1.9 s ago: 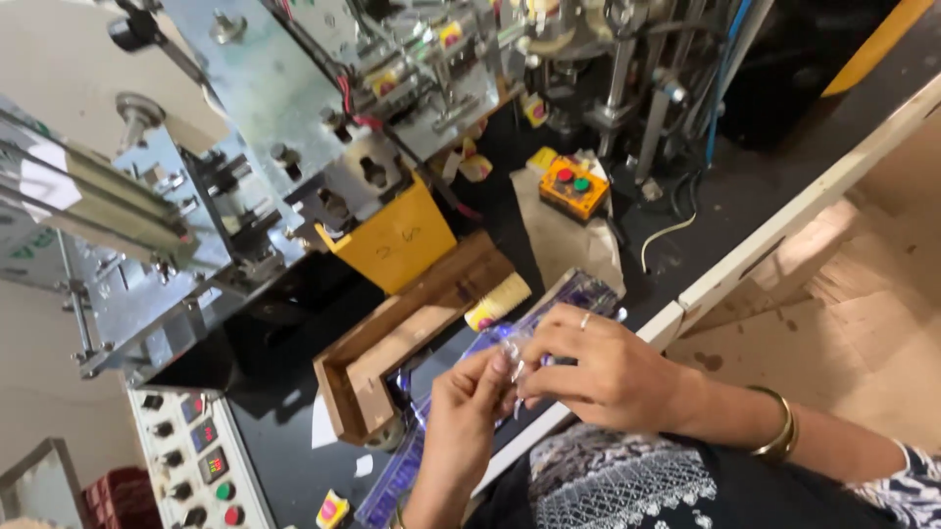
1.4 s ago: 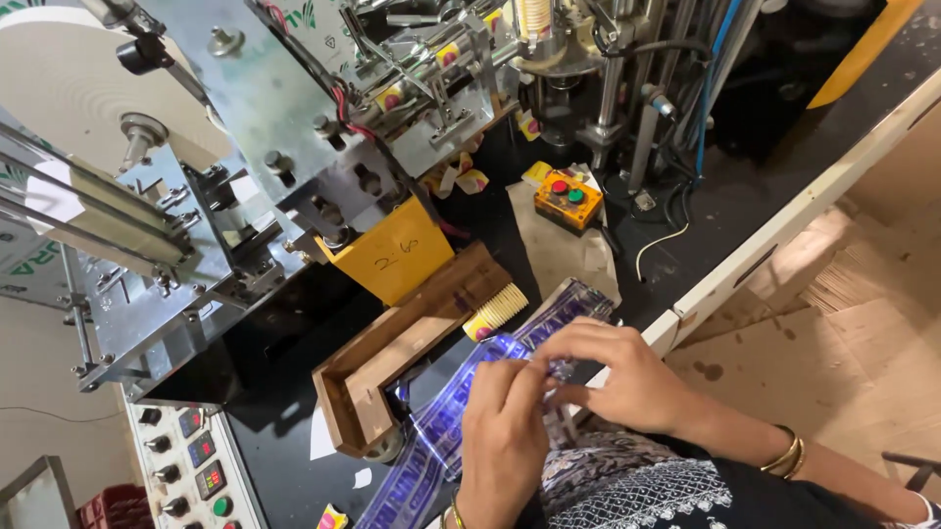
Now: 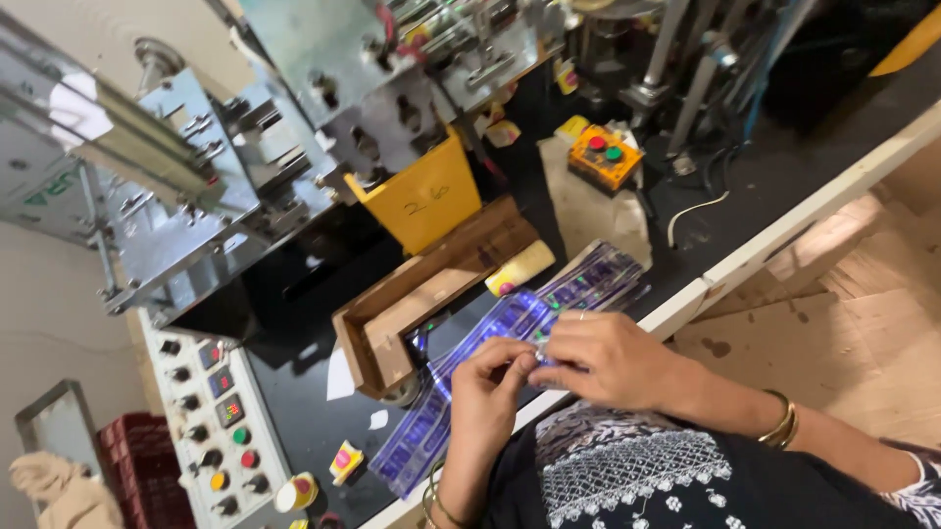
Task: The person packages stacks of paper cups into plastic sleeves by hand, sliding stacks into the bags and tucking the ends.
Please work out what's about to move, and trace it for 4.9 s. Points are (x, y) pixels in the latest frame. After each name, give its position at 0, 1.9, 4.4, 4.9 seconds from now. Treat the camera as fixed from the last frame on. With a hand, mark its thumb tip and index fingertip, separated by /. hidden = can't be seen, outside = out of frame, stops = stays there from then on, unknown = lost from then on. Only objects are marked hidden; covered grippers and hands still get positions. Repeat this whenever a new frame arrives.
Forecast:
left hand: (531, 358)/(533, 354) outside outside outside
right hand: (539, 386)/(562, 364) (609, 280)/(608, 279) unknown

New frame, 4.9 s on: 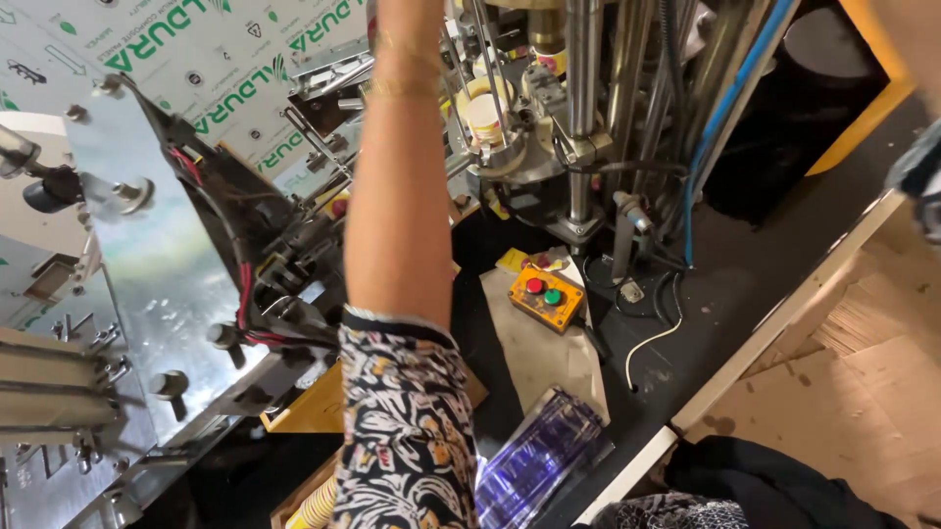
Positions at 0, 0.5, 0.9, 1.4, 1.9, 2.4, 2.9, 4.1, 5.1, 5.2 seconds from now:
long stack of yellow paper cups: (484, 135) (503, 240) (471, 440) (447, 464) (441, 456) (405, 471) (410, 484) (414, 460) (405, 450) (395, 458)
small stack of yellow paper cups: (315, 507) (315, 507) (315, 507) (315, 507) (315, 507) (315, 507) (315, 507) (315, 507) outside hidden
left hand: outside (499, 335)/(421, 281) outside/(430, 498) outside/(407, 514) outside/(380, 498) outside outside (295, 523)/(323, 522) (362, 509)/(352, 488) (373, 510)/(347, 474)

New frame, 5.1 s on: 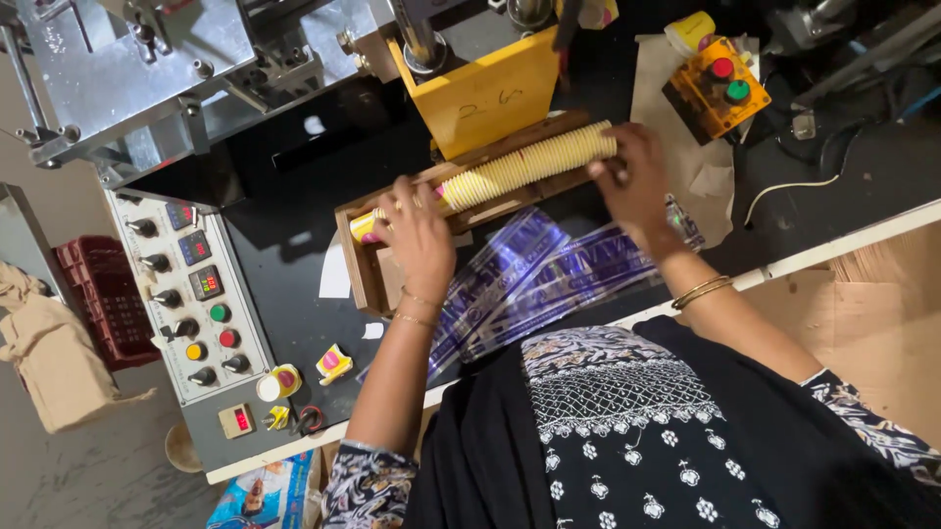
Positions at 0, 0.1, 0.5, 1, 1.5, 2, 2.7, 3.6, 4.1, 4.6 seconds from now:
long stack of yellow paper cups: (507, 173) (496, 178) (462, 195) (428, 212) (434, 206) stops
short stack of yellow paper cups: hidden hidden hidden (567, 162) (603, 213) (602, 173) (644, 198) (636, 204) (645, 208) (604, 159)
single yellow paper cup: hidden hidden hidden hidden hidden (481, 278) (507, 279) (553, 332) (523, 330) (386, 304)
left hand: (430, 214)/(424, 189) (444, 219)/(428, 173) (508, 201)/(488, 162) (508, 203)/(485, 178) (581, 251)/(560, 199) (459, 309)/(479, 231) (493, 306)/(487, 241) (577, 376)/(562, 367) (566, 357)/(524, 343) (406, 310)/(379, 302)
right hand: (597, 158)/(613, 129) (573, 174)/(585, 142) (513, 200)/(514, 168) (545, 194)/(536, 157) (590, 238)/(599, 197) (587, 207)/(602, 158) (613, 227)/(652, 175) (612, 239)/(644, 180) (615, 241)/(651, 182) (574, 180)/(592, 145)

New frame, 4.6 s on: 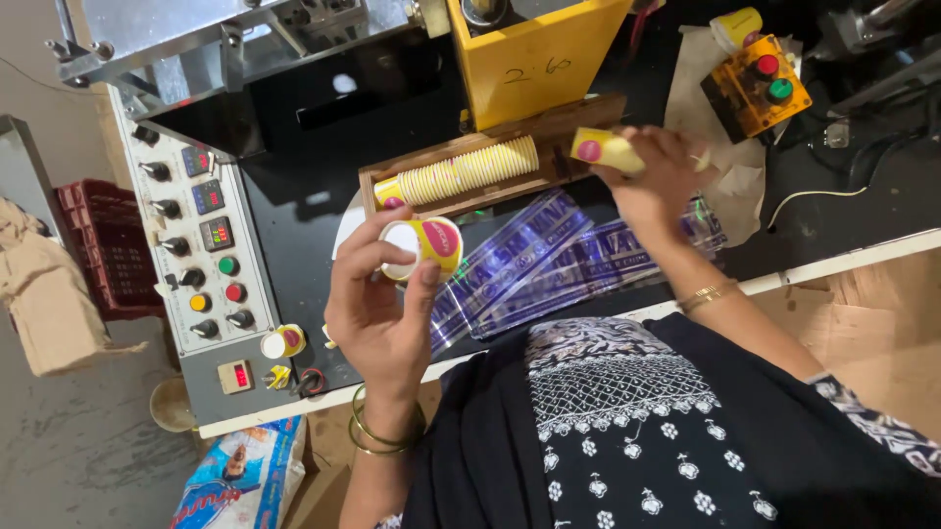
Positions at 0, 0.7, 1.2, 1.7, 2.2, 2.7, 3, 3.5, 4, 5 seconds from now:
long stack of yellow paper cups: (457, 173) (510, 166) (491, 154) (489, 157) (486, 160) (472, 162) (472, 160) (497, 163) (495, 156) (457, 166)
short stack of yellow paper cups: (632, 151) hidden hidden hidden hidden hidden hidden hidden hidden (632, 198)
single yellow paper cup: (421, 248) (384, 265) (490, 226) (527, 221) (516, 230) (507, 227) (507, 227) (507, 227) (507, 227) (512, 220)
left hand: (434, 263)/(407, 253) (362, 271)/(374, 234) (496, 239)/(483, 209) (509, 218)/(503, 181) (508, 231)/(509, 213) (435, 355)/(438, 345) (556, 297)/(553, 289) (573, 274)/(572, 254) (544, 171)/(543, 125) (522, 228)/(514, 197)
right hand: (599, 170)/(622, 136) (600, 149)/(618, 114) (571, 201)/(580, 169) (600, 148)/(612, 110) (591, 155)/(598, 115) (572, 163)/(580, 115) (566, 162)/(570, 118) (586, 160)/(581, 123) (571, 165)/(566, 120) (615, 218)/(627, 176)

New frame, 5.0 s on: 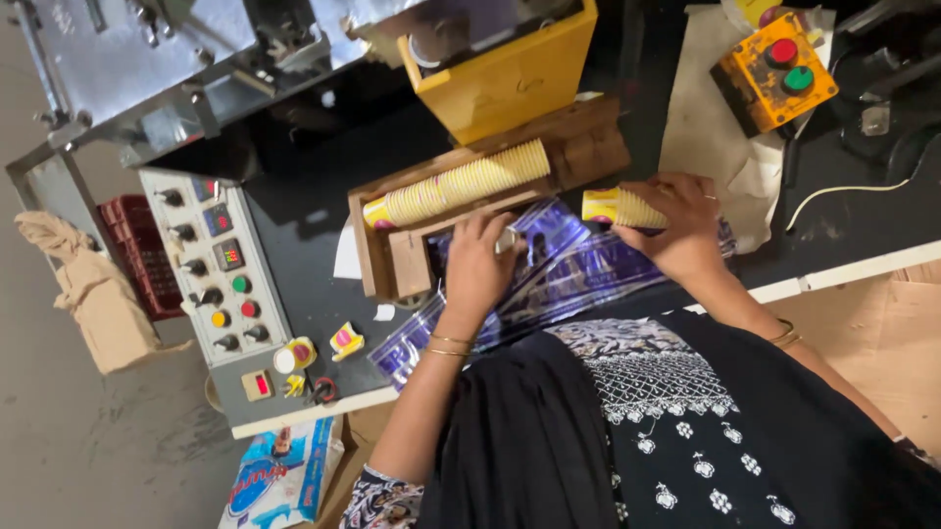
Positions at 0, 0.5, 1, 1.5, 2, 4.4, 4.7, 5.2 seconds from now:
short stack of yellow paper cups: (635, 209) (542, 251) (490, 239) stops
clear purple-printed plastic sleeve: hidden hidden hidden (532, 298) (538, 290) hidden (856, 472) outside
left hand: (522, 245)/(511, 215) (517, 267)/(512, 231) (482, 303)/(474, 285) (498, 303)/(498, 297) (500, 300)/(500, 295) (519, 322)/(506, 286) (815, 462)/(829, 412) outside
right hand: (619, 229)/(628, 186) (541, 272)/(532, 226) (551, 220)/(551, 206) (533, 283)/(526, 268) (535, 279)/(525, 267) outside (897, 448)/outside outside

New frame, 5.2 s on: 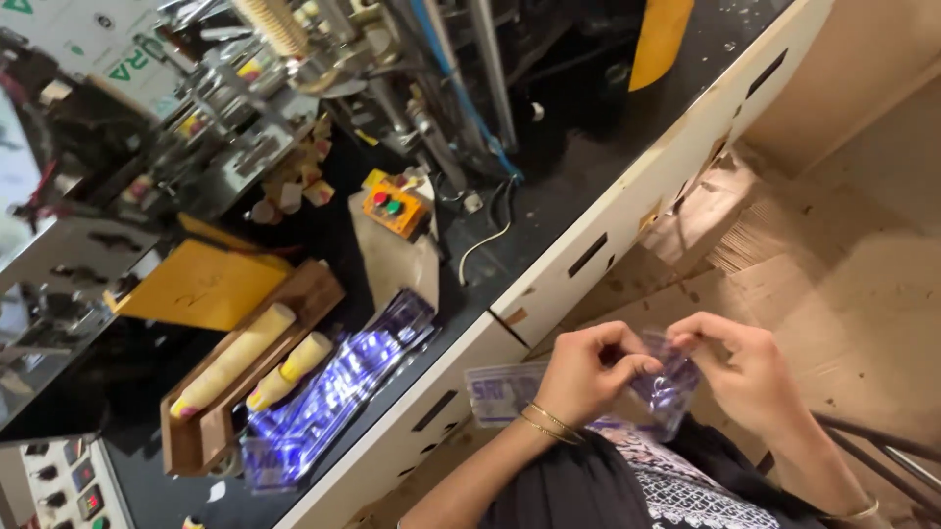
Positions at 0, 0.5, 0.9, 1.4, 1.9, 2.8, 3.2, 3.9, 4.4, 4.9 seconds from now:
clear purple-printed plastic sleeve: (603, 391) (752, 213) (862, 70) (846, 32) (906, 1) (698, 195) (582, 403) (407, 524) (306, 501) (345, 438)
left hand: (654, 365)/(632, 364) (901, 216)/(850, 197) outside outside outside (669, 281)/(652, 267) (584, 432)/(550, 405) outside outside (249, 520)/(246, 505)
right hand: (680, 343)/(672, 337) (885, 201)/(887, 197) outside outside (930, 8)/outside (675, 283)/(640, 260) (585, 388)/(577, 380) outside/(351, 528) (254, 527)/(254, 521) (348, 402)/(344, 405)

